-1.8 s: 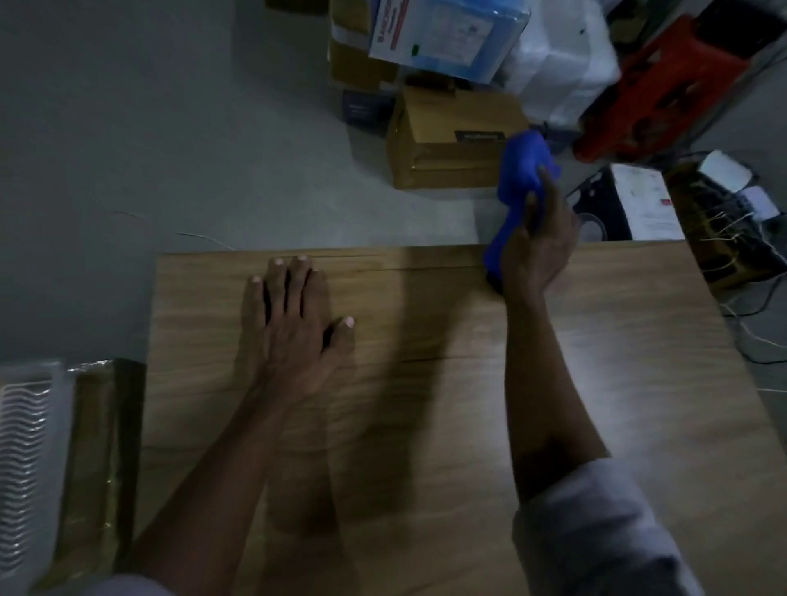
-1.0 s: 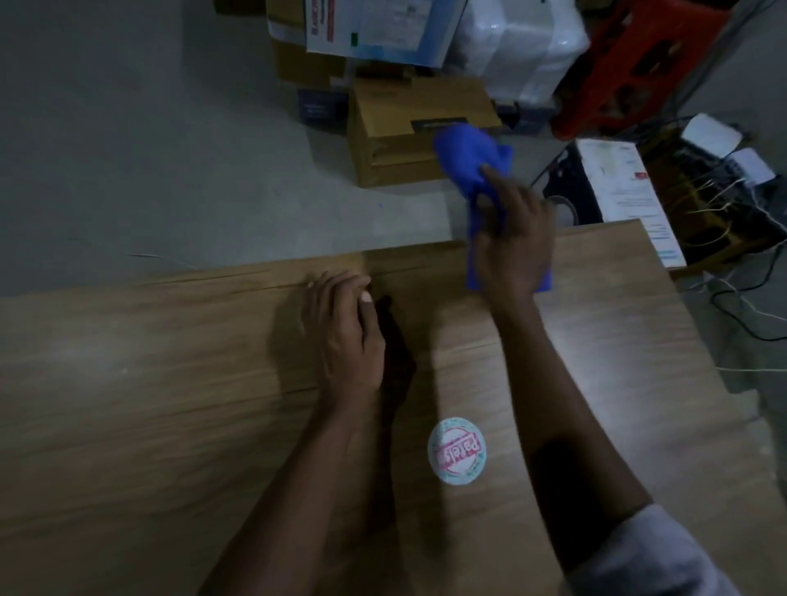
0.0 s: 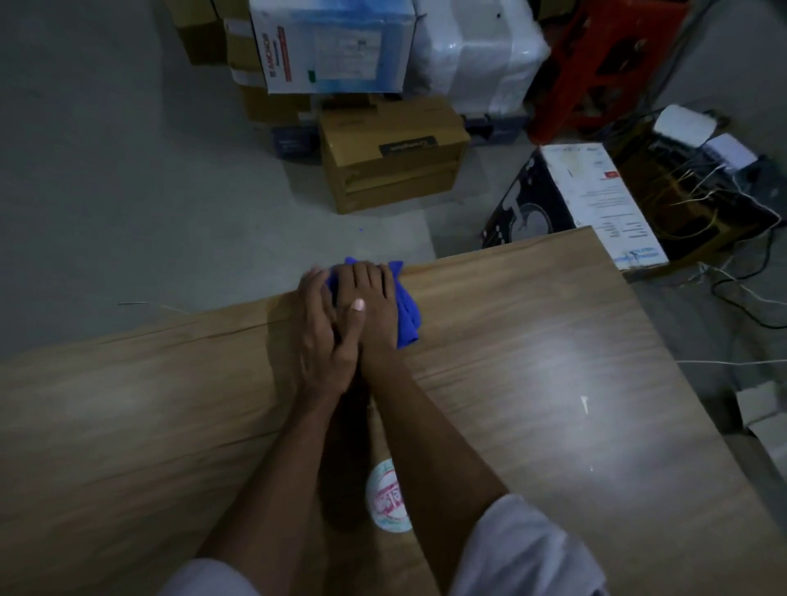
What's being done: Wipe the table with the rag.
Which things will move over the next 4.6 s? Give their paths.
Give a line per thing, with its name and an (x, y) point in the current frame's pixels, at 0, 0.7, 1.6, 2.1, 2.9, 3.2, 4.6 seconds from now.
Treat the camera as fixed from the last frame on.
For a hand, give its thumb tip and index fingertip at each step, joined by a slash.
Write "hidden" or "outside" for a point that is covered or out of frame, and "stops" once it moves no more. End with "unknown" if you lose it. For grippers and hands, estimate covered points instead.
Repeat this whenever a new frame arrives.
blue rag: (379, 300) (367, 294) (445, 278) (376, 294) (436, 276) (507, 255) (594, 271)
left hand: (354, 298)/(323, 270) (365, 299)/(327, 267) (382, 310)/(362, 282) (355, 298)/(315, 264) (405, 348)/(388, 290) (418, 339)/(404, 288) (582, 295)/(571, 259)
right hand: (334, 286)/(345, 287) (328, 301)/(330, 282) (426, 275)/(422, 253) (332, 314)/(328, 283) (397, 290)/(410, 258) (482, 262)/(480, 236) (600, 247)/(609, 246)

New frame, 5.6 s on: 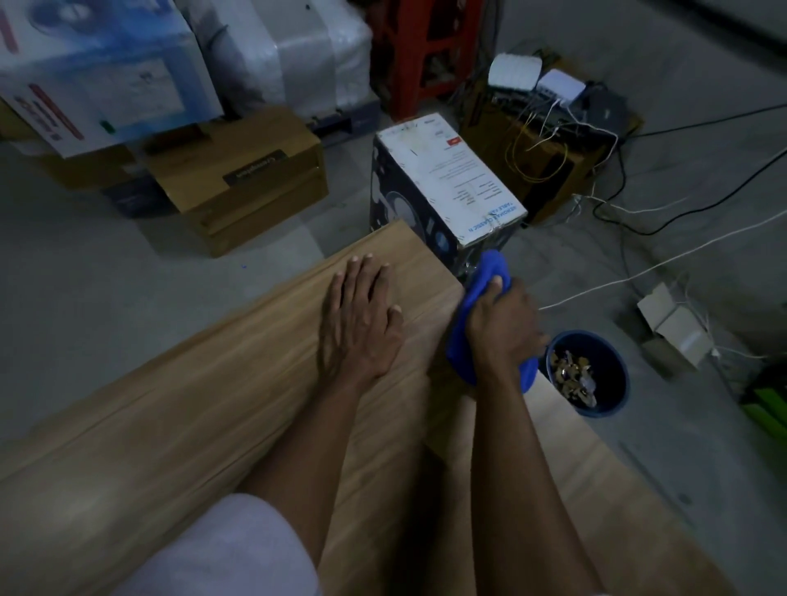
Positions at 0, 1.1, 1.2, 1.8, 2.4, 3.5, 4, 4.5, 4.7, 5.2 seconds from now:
blue rag: (489, 322) (478, 349) (525, 399) (522, 451) outside outside outside outside outside outside
left hand: (393, 305)/(382, 263) (391, 323)/(395, 297) (400, 336)/(398, 303) (484, 550)/(479, 482) outside/(499, 590) outside outside outside outside outside
right hand: (504, 279)/(511, 289) (468, 333)/(481, 303) (512, 385)/(525, 353) (513, 461)/(507, 427) outside outside outside outside outside outside

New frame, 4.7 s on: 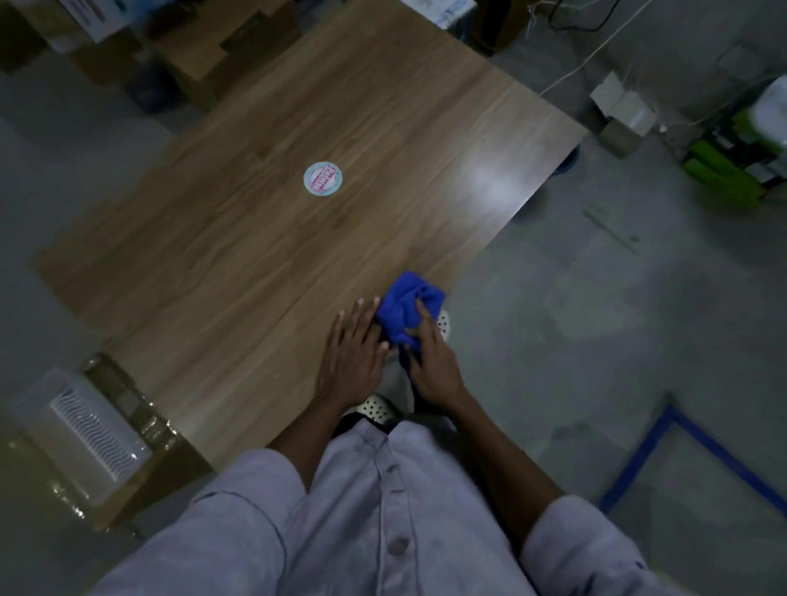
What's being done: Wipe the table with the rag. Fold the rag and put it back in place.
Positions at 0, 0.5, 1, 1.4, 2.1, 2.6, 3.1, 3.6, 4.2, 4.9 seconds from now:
blue rag: (408, 310) (460, 246) (415, 318) (344, 377) (304, 410) (321, 397) (219, 582) (242, 490) (288, 416) (285, 417)
left hand: (381, 342)/(380, 311) (347, 380)/(348, 357) (335, 448)/(316, 415) (341, 481)/(309, 451) (316, 527)/(276, 495) (301, 551)/(250, 532) outside/(238, 577) (280, 519)/(252, 492) (225, 454)/(289, 403) (202, 424)/(252, 379)
right hand: (404, 346)/(411, 304) (453, 280)/(470, 248) (443, 307)/(440, 289) (366, 411)/(344, 380) (331, 465)/(300, 424) (347, 420)/(331, 406) (247, 579)/(213, 571) (279, 533)/(263, 518) (327, 394)/(300, 363) (270, 417)/(264, 349)

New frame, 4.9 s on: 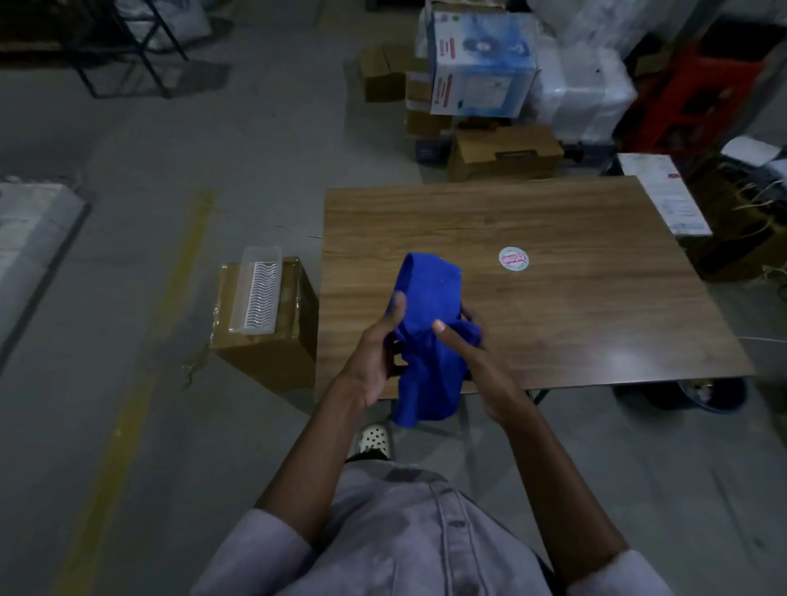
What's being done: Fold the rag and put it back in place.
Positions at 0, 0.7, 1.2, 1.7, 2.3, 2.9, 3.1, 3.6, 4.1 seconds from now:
blue rag: (433, 337) (432, 279) (448, 271) (448, 270) (467, 297) (464, 274) (447, 253) (424, 288) (408, 281)
left hand: (412, 298)/(428, 308) (433, 299)/(422, 281) (450, 281)/(442, 229) (388, 255)/(387, 226) (457, 312)/(460, 299) (387, 272)/(379, 274) (396, 232)/(379, 253) (420, 247)/(426, 264) (390, 238)/(412, 233)
right hand: (435, 325)/(446, 299) (428, 255)/(420, 280) (481, 246)/(441, 254) (507, 253)/(508, 293) (469, 227)/(486, 255) (577, 213)/(571, 217) (512, 221)/(512, 224) (403, 289)/(398, 277) (444, 286)/(452, 278)

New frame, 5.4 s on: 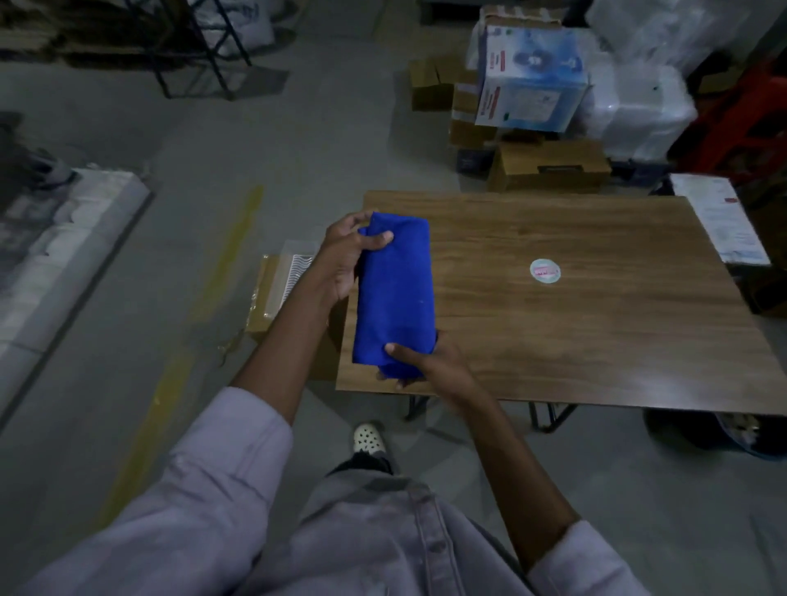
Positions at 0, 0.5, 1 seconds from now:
blue rag: (396, 295) (335, 285) (284, 255)
left hand: (395, 239)/(381, 218) (315, 255)/(309, 252) (275, 234)/(261, 229)
right hand: (386, 349)/(392, 342) (343, 314)/(353, 311) (286, 279)/(301, 277)

